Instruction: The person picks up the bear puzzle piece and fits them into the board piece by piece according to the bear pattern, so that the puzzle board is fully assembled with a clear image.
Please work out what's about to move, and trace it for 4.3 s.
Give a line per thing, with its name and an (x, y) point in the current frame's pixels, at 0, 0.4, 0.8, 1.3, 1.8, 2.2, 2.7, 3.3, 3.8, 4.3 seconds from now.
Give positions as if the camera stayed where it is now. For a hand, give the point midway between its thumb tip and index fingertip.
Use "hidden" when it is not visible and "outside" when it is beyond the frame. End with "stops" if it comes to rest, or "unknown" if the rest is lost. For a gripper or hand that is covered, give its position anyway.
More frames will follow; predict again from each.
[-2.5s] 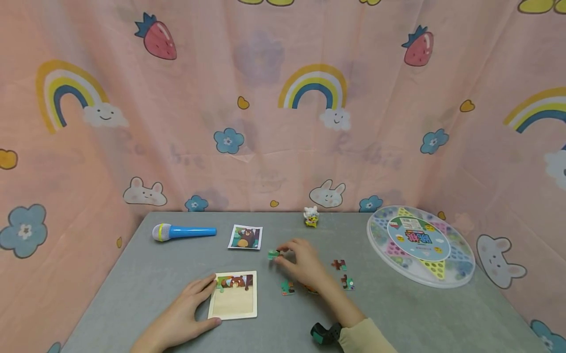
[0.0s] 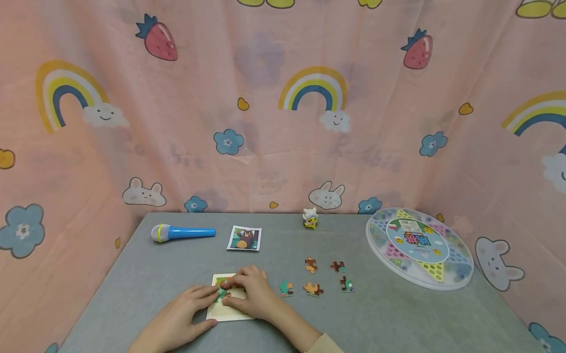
right hand: (232, 293) (231, 295) (231, 295) (232, 295) (232, 296) (232, 296) (233, 294) (234, 291) (257, 269) (310, 246)

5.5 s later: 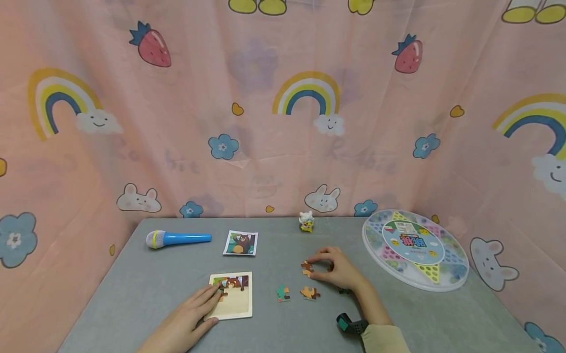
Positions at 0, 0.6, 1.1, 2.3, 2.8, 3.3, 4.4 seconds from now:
brown bear-center puzzle piece with orange patch: (307, 268) (306, 268) (306, 261) (256, 269) (235, 284) (229, 295) (231, 293)
right hand: (315, 268) (317, 267) (315, 259) (265, 268) (247, 282) (240, 294) (240, 293)

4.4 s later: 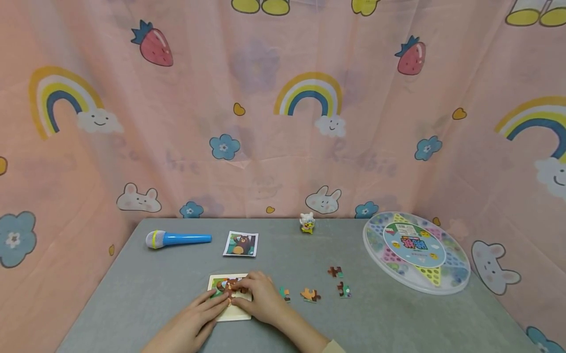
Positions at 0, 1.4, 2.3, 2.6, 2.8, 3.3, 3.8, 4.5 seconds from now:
right hand: (240, 294) (254, 278) (337, 257) (347, 259) (349, 263) (348, 271) stops

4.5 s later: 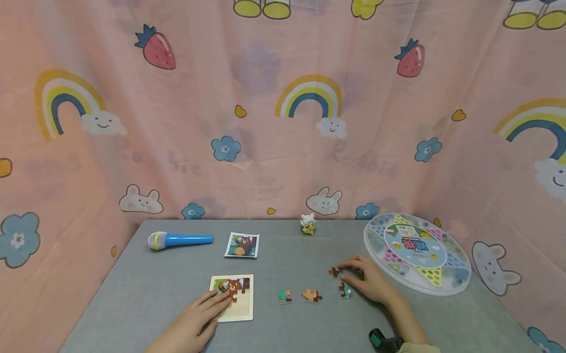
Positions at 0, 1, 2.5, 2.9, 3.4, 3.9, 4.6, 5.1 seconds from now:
dark brown and teal puzzle piece: (336, 272) (301, 263) (244, 293) stops
right hand: (346, 270) (311, 264) (254, 294) (252, 295) (253, 297) (259, 287) (299, 275) (296, 290)

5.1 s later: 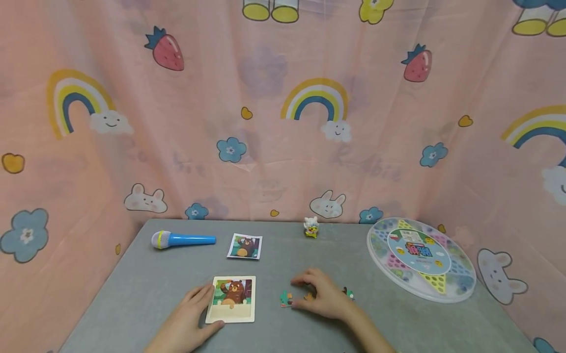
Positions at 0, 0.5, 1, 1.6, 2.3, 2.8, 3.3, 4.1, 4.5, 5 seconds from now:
teal and orange corner puzzle piece: (287, 298) (287, 298) (286, 299) (286, 297) (260, 286) (227, 299) (222, 305) stops
left hand: (230, 304) (231, 304) (231, 304) (231, 304) (230, 304) (229, 304) (227, 306) (229, 317) stops
right hand: (298, 293) (297, 297) (295, 300) (295, 296) (271, 287) (240, 300) (233, 309) stops

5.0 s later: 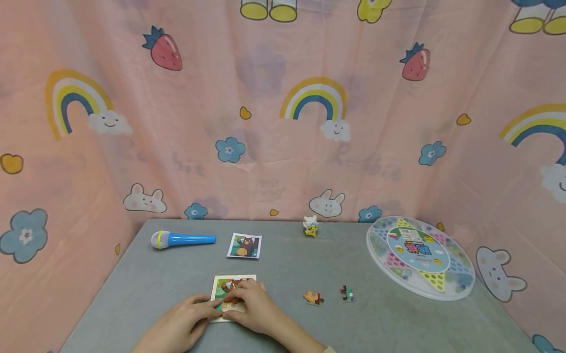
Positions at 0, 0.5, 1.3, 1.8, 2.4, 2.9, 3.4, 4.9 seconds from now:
orange puzzle piece with brown tip: (313, 297) (313, 297) (313, 297) (313, 297) (314, 298) (313, 297) (313, 297) (270, 280)
right hand: (231, 308) (236, 306) (296, 278) (318, 283) (323, 296) (323, 297) (323, 297) (281, 281)

